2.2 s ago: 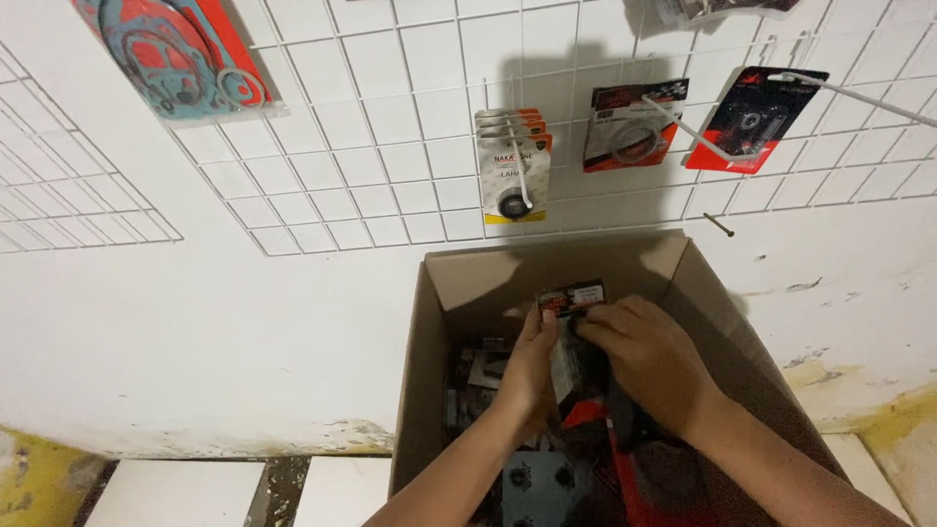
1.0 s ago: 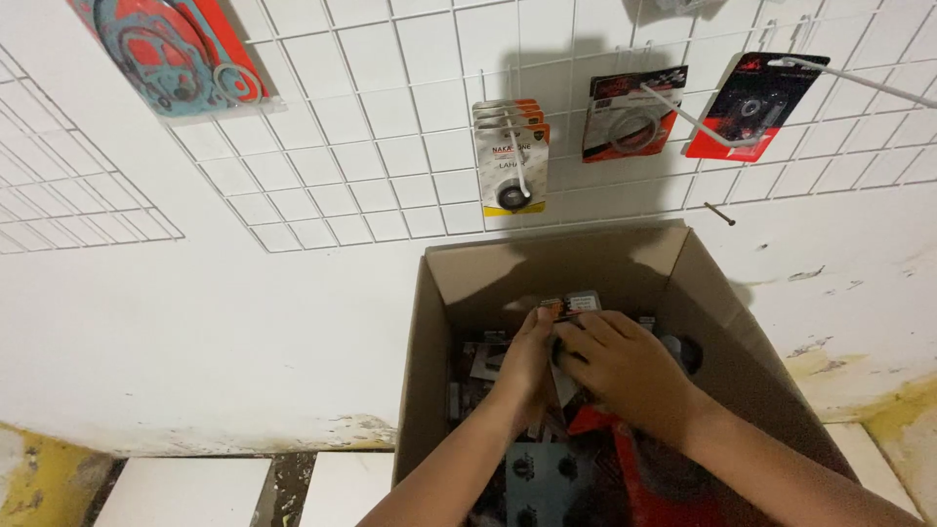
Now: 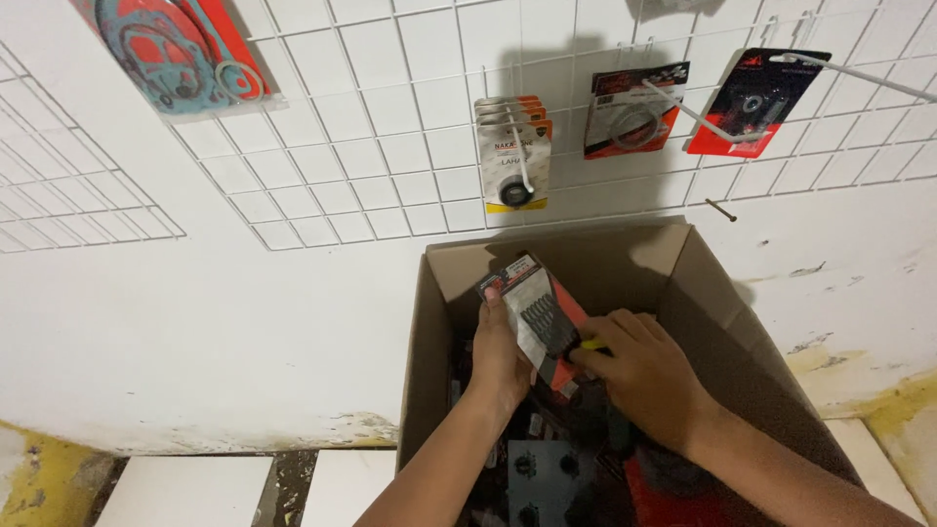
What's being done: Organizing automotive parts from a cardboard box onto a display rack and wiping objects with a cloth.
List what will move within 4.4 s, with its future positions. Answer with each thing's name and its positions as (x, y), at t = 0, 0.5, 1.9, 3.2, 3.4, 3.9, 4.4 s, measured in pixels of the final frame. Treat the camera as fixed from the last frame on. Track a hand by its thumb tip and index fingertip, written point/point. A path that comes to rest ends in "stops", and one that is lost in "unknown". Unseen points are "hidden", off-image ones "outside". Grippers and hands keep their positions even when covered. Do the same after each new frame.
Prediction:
orange and white blister pack of springs: (539, 322) (550, 311) (598, 346) (575, 307) (575, 306) (545, 284) (584, 299)
grey and yellow cloth: (608, 398) (635, 369) (652, 355) (602, 404) (611, 404) (645, 370) (657, 390)
left hand: (494, 277)/(498, 291) (574, 311)/(533, 275) (629, 370)/(598, 296) (553, 344)/(553, 318) (542, 306)/(583, 305) (517, 279)/(523, 244) (552, 287)/(557, 254)
right hand: (597, 350)/(583, 352) (626, 323)/(605, 326) (631, 288)/(610, 281) (581, 347)/(568, 323) (583, 362)/(568, 339) (620, 323)/(604, 300) (619, 319)/(617, 294)

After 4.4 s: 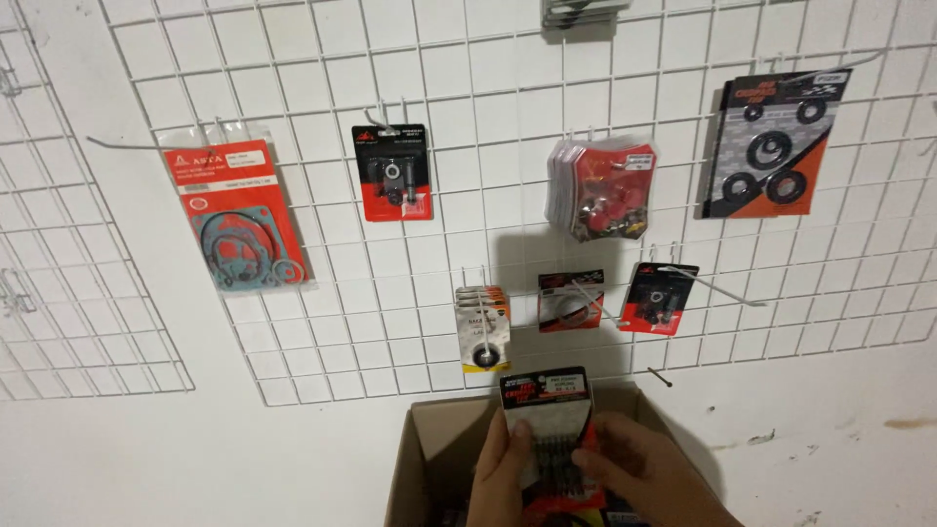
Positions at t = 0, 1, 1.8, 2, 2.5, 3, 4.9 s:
orange and white blister pack of springs: (552, 444) (596, 151) (553, 135) (537, 100) outside outside hidden
left hand: (523, 431)/(527, 402) (593, 167)/(553, 126) (537, 150)/(524, 120) (520, 120)/(492, 90) outside outside (570, 203)/(582, 171)
right hand: (583, 462)/(581, 439) (637, 181)/(622, 157) outside outside outside outside (607, 152)/(613, 165)

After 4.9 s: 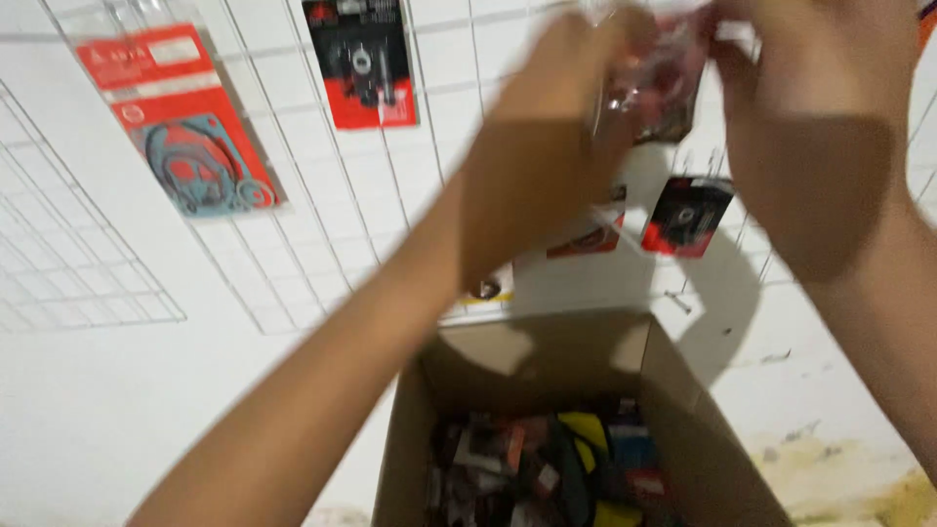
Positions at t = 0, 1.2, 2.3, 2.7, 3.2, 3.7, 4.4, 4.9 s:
grey and yellow cloth: (583, 461) (606, 494) (567, 476) (577, 444) (580, 422) (596, 459) (592, 444) (592, 426)
orange and white blister pack of springs: hidden hidden (548, 443) (522, 426) (515, 425) (550, 466) (551, 479) (548, 479)
left hand: (626, 117)/(646, 74) (522, 482)/(520, 463) (525, 406)/(517, 416) (517, 406)/(516, 403) (514, 404)/(511, 406) (580, 483)/(549, 432) (568, 490)/(551, 422) (568, 494)/(548, 414)
right hand: (681, 47)/(691, 65) (600, 489)/(588, 473) (542, 415)/(565, 421) (596, 405)/(601, 384) (602, 368)/(610, 381) (572, 431)/(574, 401) (571, 462)/(552, 450) (573, 442)/(545, 432)

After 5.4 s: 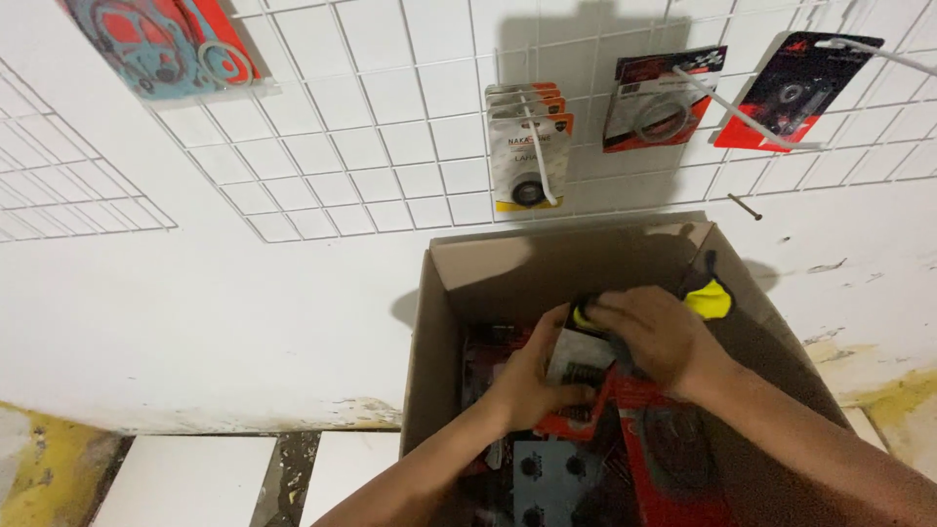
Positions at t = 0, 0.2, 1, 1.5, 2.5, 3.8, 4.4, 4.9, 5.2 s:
grey and yellow cloth: (641, 325) (630, 333) (657, 321) (657, 329) (653, 339) (647, 377) (632, 373) (627, 374) (628, 356)
orange and white blister pack of springs: (577, 373) (574, 365) (575, 353) (574, 349) (575, 340) (579, 350) (572, 347) (564, 364) (566, 376)
left hand: (601, 387)/(575, 305) (593, 380)/(566, 297) (596, 366)/(560, 282) (590, 362)/(558, 279) (595, 364)/(568, 288) (573, 375)/(571, 304) (570, 334)/(572, 311) (550, 295)/(542, 301) (557, 303)/(544, 308)
right hand: (606, 315)/(594, 324) (610, 334)/(577, 322) (622, 307)/(602, 302) (633, 301)/(608, 294) (624, 301)/(597, 282) (621, 315)/(614, 300) (618, 290)/(615, 283) (602, 343)/(580, 323) (593, 363)/(561, 353)

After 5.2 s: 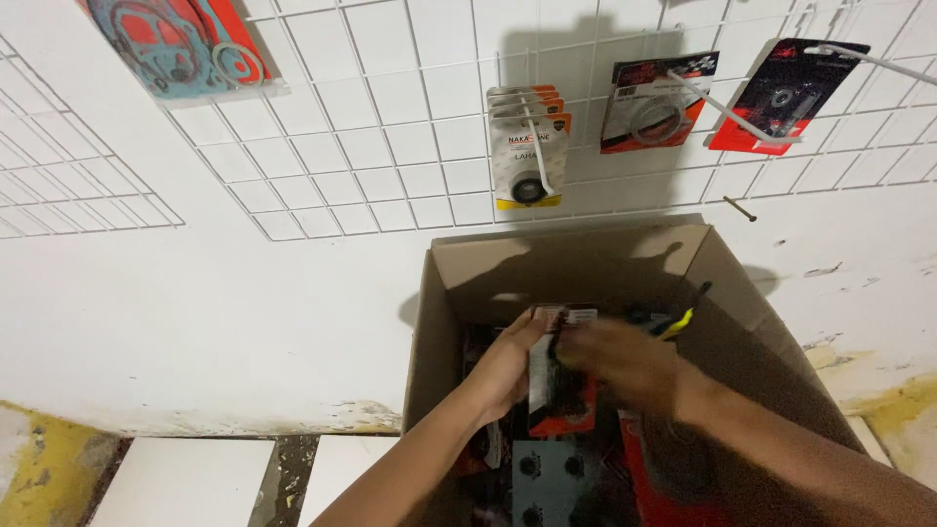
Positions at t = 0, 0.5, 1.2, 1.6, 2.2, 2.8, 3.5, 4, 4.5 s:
grey and yellow cloth: (622, 351) (616, 355) (616, 378) (616, 377) (612, 381) (615, 362) (601, 394) (626, 346) (629, 353)
orange and white blister pack of springs: (562, 370) (560, 386) (541, 360) (534, 350) (541, 356) (549, 370) (518, 339) (559, 316) (554, 314)
left hand: (553, 298)/(542, 305) (552, 319)/(559, 319) (527, 301)/(535, 285) (515, 295)/(530, 293) (525, 303)/(536, 295) (552, 309)/(560, 302) (483, 294)/(492, 285) (515, 293)/(509, 284) (533, 291)/(520, 273)
right hand: (588, 358)/(557, 348) (593, 384)/(560, 356) (591, 394)/(568, 369) (588, 404)/(565, 385) (586, 378)/(568, 356) (599, 315)/(575, 305) (576, 396)/(555, 368) (617, 305)/(610, 304) (620, 293)/(600, 289)

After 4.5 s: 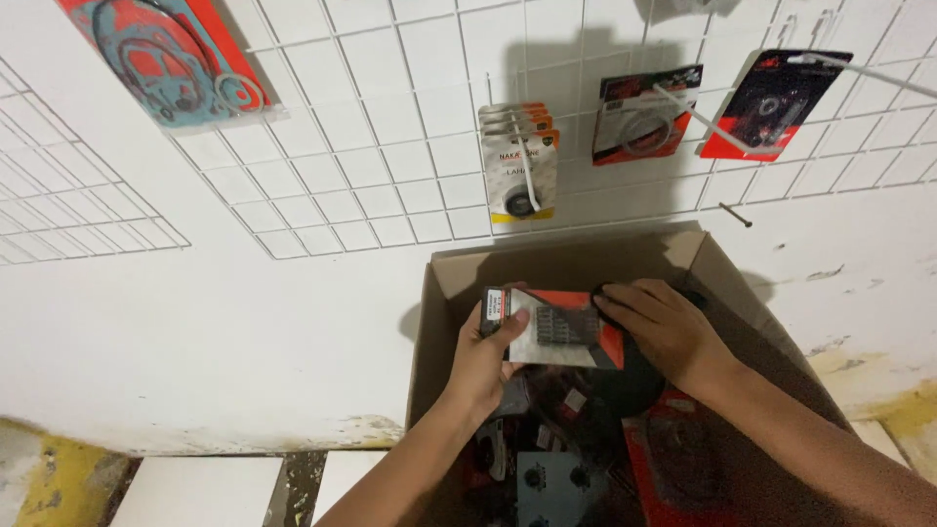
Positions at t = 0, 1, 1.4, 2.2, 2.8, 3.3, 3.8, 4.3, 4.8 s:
grey and yellow cloth: (630, 366) (601, 390) (591, 393) (605, 394) (598, 396) (598, 399) (616, 376) (595, 402) (592, 401)
orange and white blister pack of springs: (553, 328) (529, 310) (536, 308) (542, 309) (553, 312) (557, 320) (546, 317) (543, 296) (520, 303)
left hand: (531, 305)/(519, 287) (494, 304)/(493, 286) (499, 307)/(504, 282) (506, 306)/(510, 280) (512, 310)/(518, 282) (515, 313)/(526, 288) (514, 300)/(516, 277) (526, 298)/(533, 280) (507, 318)/(509, 287)
right hand: (618, 306)/(598, 301) (600, 352)/(577, 320) (579, 375)/(558, 334) (602, 355)/(583, 328) (588, 375)/(565, 345) (576, 392)/(554, 358) (616, 300)/(594, 274) (585, 332)/(598, 303) (594, 370)/(565, 342)

